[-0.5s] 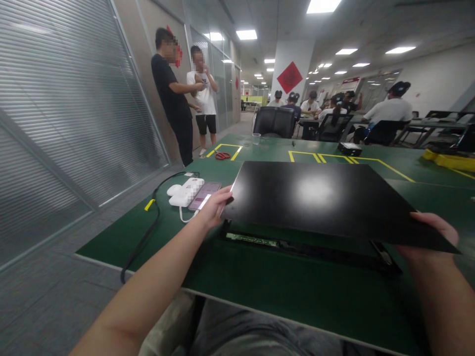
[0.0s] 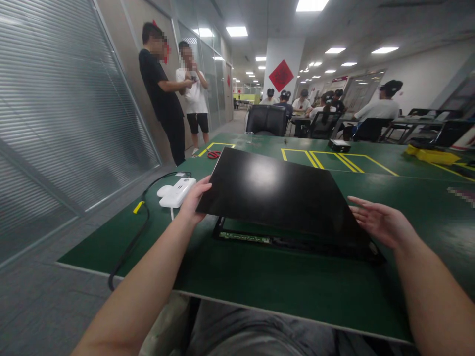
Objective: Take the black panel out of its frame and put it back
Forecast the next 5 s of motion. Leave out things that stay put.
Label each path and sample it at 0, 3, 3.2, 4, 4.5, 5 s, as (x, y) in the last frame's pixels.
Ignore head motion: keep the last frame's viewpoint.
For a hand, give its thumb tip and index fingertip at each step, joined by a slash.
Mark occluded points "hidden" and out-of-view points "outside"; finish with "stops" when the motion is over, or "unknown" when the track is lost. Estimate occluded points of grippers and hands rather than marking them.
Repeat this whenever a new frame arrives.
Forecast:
black flat panel: (276, 193) (286, 207) stops
left hand: (214, 186)/(221, 174) (233, 204)/(237, 193) (233, 204)/(237, 194) (234, 202)/(236, 190) stops

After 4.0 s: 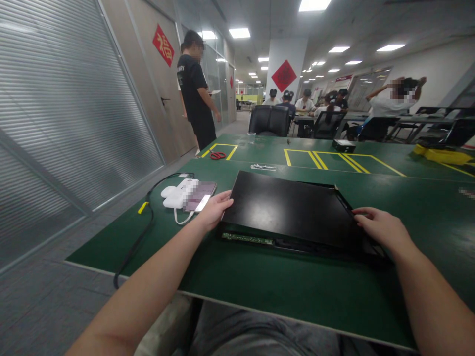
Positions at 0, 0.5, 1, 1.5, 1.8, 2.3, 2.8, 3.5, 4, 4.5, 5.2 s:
left hand: (237, 203)/(239, 191) (236, 203)/(238, 190) (235, 204)/(237, 192) (236, 205)/(238, 191) (236, 205)/(239, 192) (237, 206)/(239, 192) (238, 202)/(238, 192) (239, 210)/(236, 203) (235, 208)/(233, 196) (228, 209)/(231, 205) (235, 205)/(235, 195)
right hand: (357, 216)/(353, 216) (347, 220)/(346, 214) (341, 246)/(330, 213) (341, 244)/(330, 213) (339, 227)/(336, 210) (342, 223)/(340, 217) (343, 222)/(341, 218) (352, 216)/(351, 218) (353, 216)/(350, 217) (357, 215)/(355, 217) (351, 219)/(352, 220)

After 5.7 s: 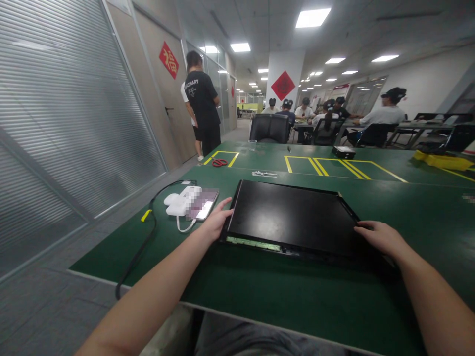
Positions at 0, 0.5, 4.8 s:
black flat panel: (294, 216) (293, 212) (397, 207)
left hand: (238, 210)/(232, 199) (240, 211)/(242, 205) (252, 248)/(255, 219)
right hand: (353, 226)/(355, 227) (352, 227)/(354, 226) (409, 225)/(430, 225)

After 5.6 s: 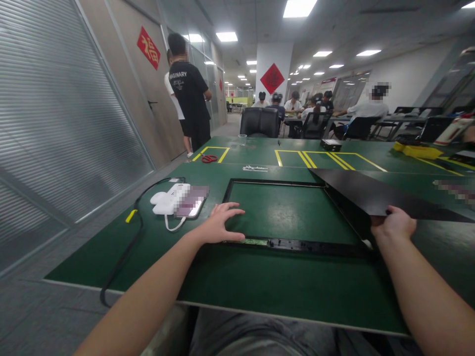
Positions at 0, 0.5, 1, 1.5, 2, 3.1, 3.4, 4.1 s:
black flat panel: (377, 194) (352, 184) (299, 193) (275, 195) (277, 201) (284, 206) stops
left hand: (244, 239)/(245, 215) (232, 204)/(233, 197) (217, 197)/(224, 189) (216, 199)/(220, 189) (224, 203)/(223, 191) (231, 210)/(232, 196) (232, 209)/(235, 196) (228, 208)/(229, 197)
right hand: (382, 210)/(401, 209) (388, 202)/(398, 198) unknown

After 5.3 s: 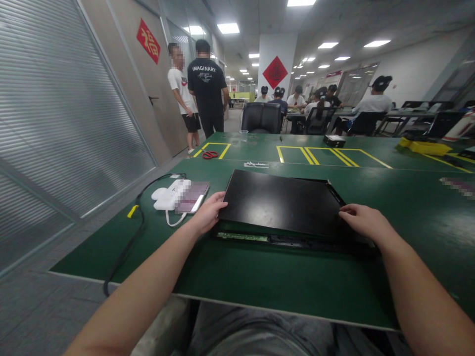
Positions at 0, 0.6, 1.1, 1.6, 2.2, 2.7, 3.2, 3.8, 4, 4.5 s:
left hand: (229, 205)/(230, 194) (228, 205)/(228, 195) (232, 212)/(228, 206) (229, 211)/(227, 207) (230, 211)/(230, 202) (231, 230)/(235, 215) (231, 232)/(236, 221) (230, 232)/(230, 226) (230, 232)/(230, 225) (224, 207)/(228, 198)
right hand: (340, 212)/(339, 213) (341, 211)/(340, 212) (346, 208)/(343, 211) (346, 209)/(344, 211) (346, 209)/(344, 211) (347, 209)/(344, 211) (346, 209)/(343, 211) (347, 209)/(343, 210) (347, 209)/(344, 211) (351, 207)/(348, 210)

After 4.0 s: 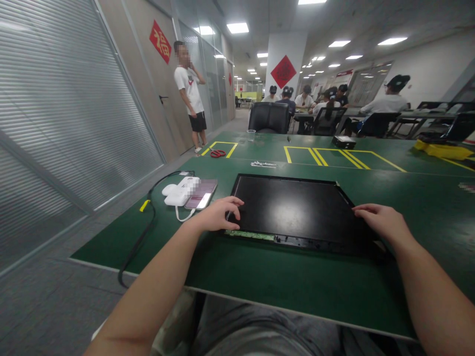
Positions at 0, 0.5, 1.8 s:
left hand: (238, 229)/(238, 223) (232, 205)/(236, 196) (232, 200)/(234, 189)

